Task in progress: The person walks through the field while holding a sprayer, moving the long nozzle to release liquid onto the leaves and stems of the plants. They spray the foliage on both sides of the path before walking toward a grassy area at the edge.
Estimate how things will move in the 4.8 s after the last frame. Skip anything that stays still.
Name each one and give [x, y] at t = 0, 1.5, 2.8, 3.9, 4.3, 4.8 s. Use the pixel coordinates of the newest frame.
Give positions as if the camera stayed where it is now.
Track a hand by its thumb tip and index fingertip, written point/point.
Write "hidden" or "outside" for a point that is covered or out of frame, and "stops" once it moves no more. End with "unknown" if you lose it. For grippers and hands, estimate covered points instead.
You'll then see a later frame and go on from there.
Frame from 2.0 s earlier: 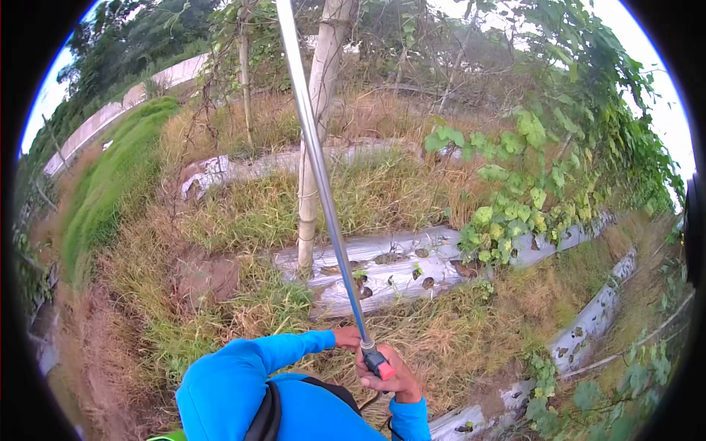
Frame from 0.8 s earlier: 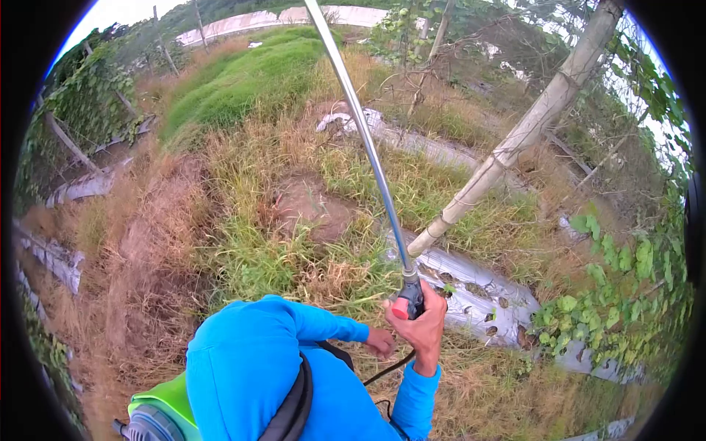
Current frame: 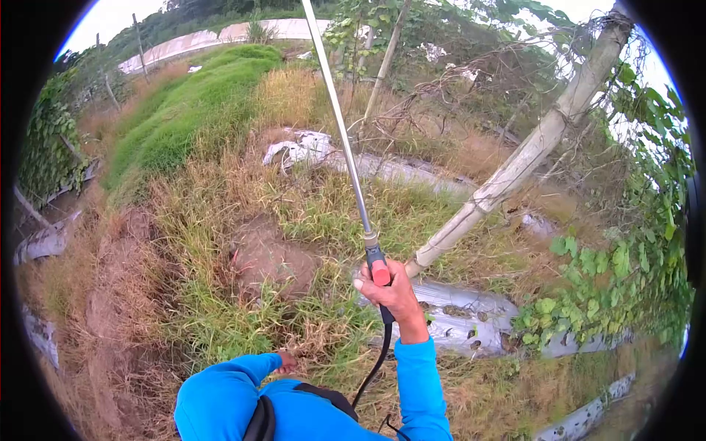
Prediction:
metal sprayer wand with black and red handle: [351, 165] [551, 421] hidden hidden hidden hidden
left hand: [296, 365]/[293, 370] [324, 411]/[318, 410] [350, 397]/[343, 396] [340, 440]/[333, 436] outside outside
right hand: [354, 284]/[368, 281] outside outside unknown

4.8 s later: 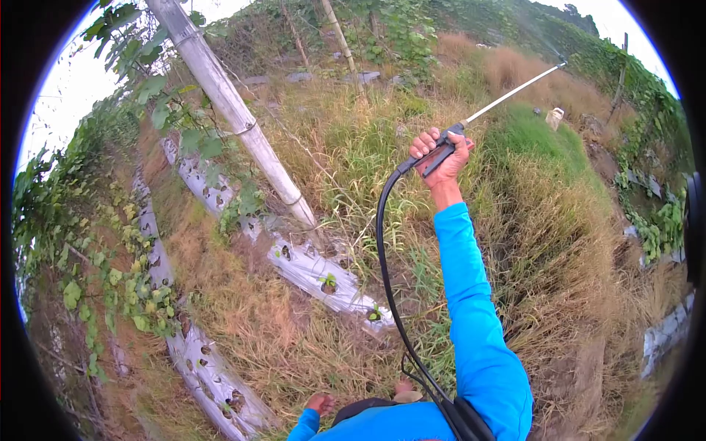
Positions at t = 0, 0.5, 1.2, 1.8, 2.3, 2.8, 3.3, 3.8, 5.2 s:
metal sprayer wand with black and red handle: [493, 104] [444, 75] [419, 93] [401, 125] [370, 154] [276, 321] [233, 397] outside hidden
left hand: [327, 395]/[332, 398] [328, 395]/[333, 398] [329, 394]/[336, 398] [343, 387]/[347, 391] [341, 402]/[347, 401] [345, 431]/[349, 431] outside outside outside
right hand: [454, 134]/[440, 138] [424, 129]/[413, 139] [410, 165]/[420, 170] [438, 196]/[449, 198] [427, 257]/[436, 251] [386, 379]/[395, 368] [341, 430]/[343, 421] outside unknown

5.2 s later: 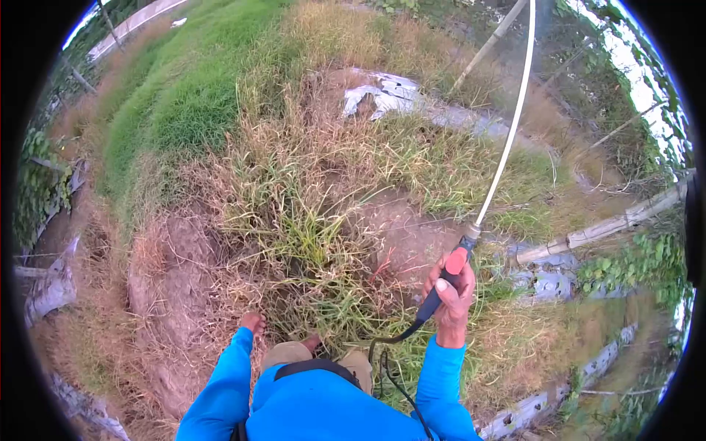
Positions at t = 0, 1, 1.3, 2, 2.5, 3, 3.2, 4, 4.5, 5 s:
metal sprayer wand with black and red handle: [509, 146] [359, 32] [350, 33] outside outside outside outside outside outside outside
left hand: [260, 317]/[264, 320] [217, 225]/[221, 228] [214, 233]/[213, 236] [227, 132]/[231, 136] [244, 94]/[247, 98] [239, 75]/[242, 78] [242, 77]/[244, 80] [257, 44]/[258, 46] [263, 36]/[264, 38] [241, 26]/[241, 29]
right hand: [440, 280]/[446, 263] [335, 66]/[340, 65] [335, 71]/[342, 74] outside outside outside outside outside outside outside

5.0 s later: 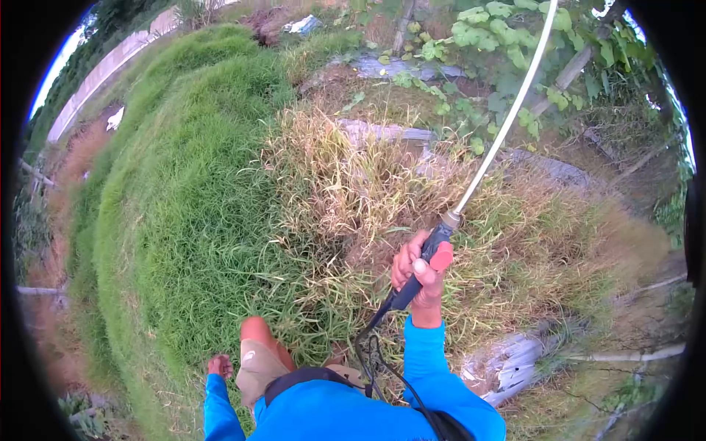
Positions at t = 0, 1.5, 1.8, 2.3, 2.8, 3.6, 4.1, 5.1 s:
metal sprayer wand with black and red handle: [490, 158] [298, 4] [286, 15] outside outside outside outside outside
left hand: [219, 353]/[225, 355] [222, 157]/[226, 160] [196, 144]/[200, 149] [213, 149]/[214, 152] [223, 78]/[224, 81] [236, 69]/[237, 72] [238, 58]/[238, 60] [274, 9]/[275, 12]
right hand: [416, 265]/[419, 256] [275, 41]/[281, 46] [273, 40]/[277, 43] [284, 17]/[289, 19] outside outside outside outside

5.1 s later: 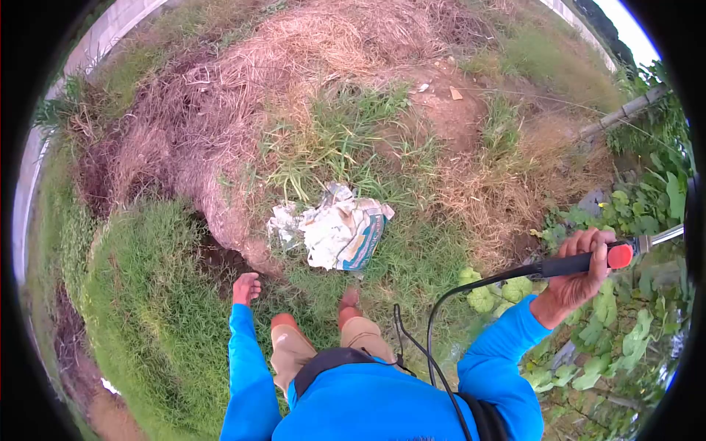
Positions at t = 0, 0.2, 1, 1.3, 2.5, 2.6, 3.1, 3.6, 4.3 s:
metal sprayer wand with black and red handle: [660, 237] [644, 103] hidden hidden hidden hidden hidden outside hidden
left hand: [250, 276]/[256, 277] [203, 250]/[211, 251] [159, 108]/[161, 113] [166, 125]/[166, 134] [244, 50]/[237, 54] [245, 49]/[239, 52] [236, 51]/[234, 58] [240, 71]/[236, 78] [213, 75]/[209, 81]
right hand: [600, 246]/[600, 244] [596, 137]/[594, 135] outside outside unknown

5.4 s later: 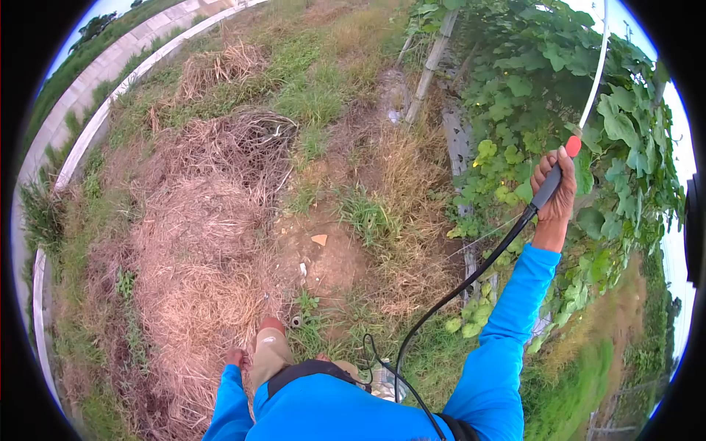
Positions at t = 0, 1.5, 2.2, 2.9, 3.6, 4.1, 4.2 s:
metal sprayer wand with black and red handle: [589, 107] [398, 9] outside outside [480, 11] [447, 3] [436, 3]
left hand: [242, 349]/[248, 354] [255, 232]/[257, 237] [273, 197]/[275, 203] [290, 156]/[292, 161] [304, 155]/[305, 160] [306, 151]/[306, 155] [308, 146]/[307, 149]
right hand: [565, 149]/[555, 160] [394, 34]/[390, 41] [413, 17]/[413, 22] [460, 4]/[458, 10] [466, 18]/[471, 26] [441, 9]/[442, 15] [433, 8]/[433, 13]

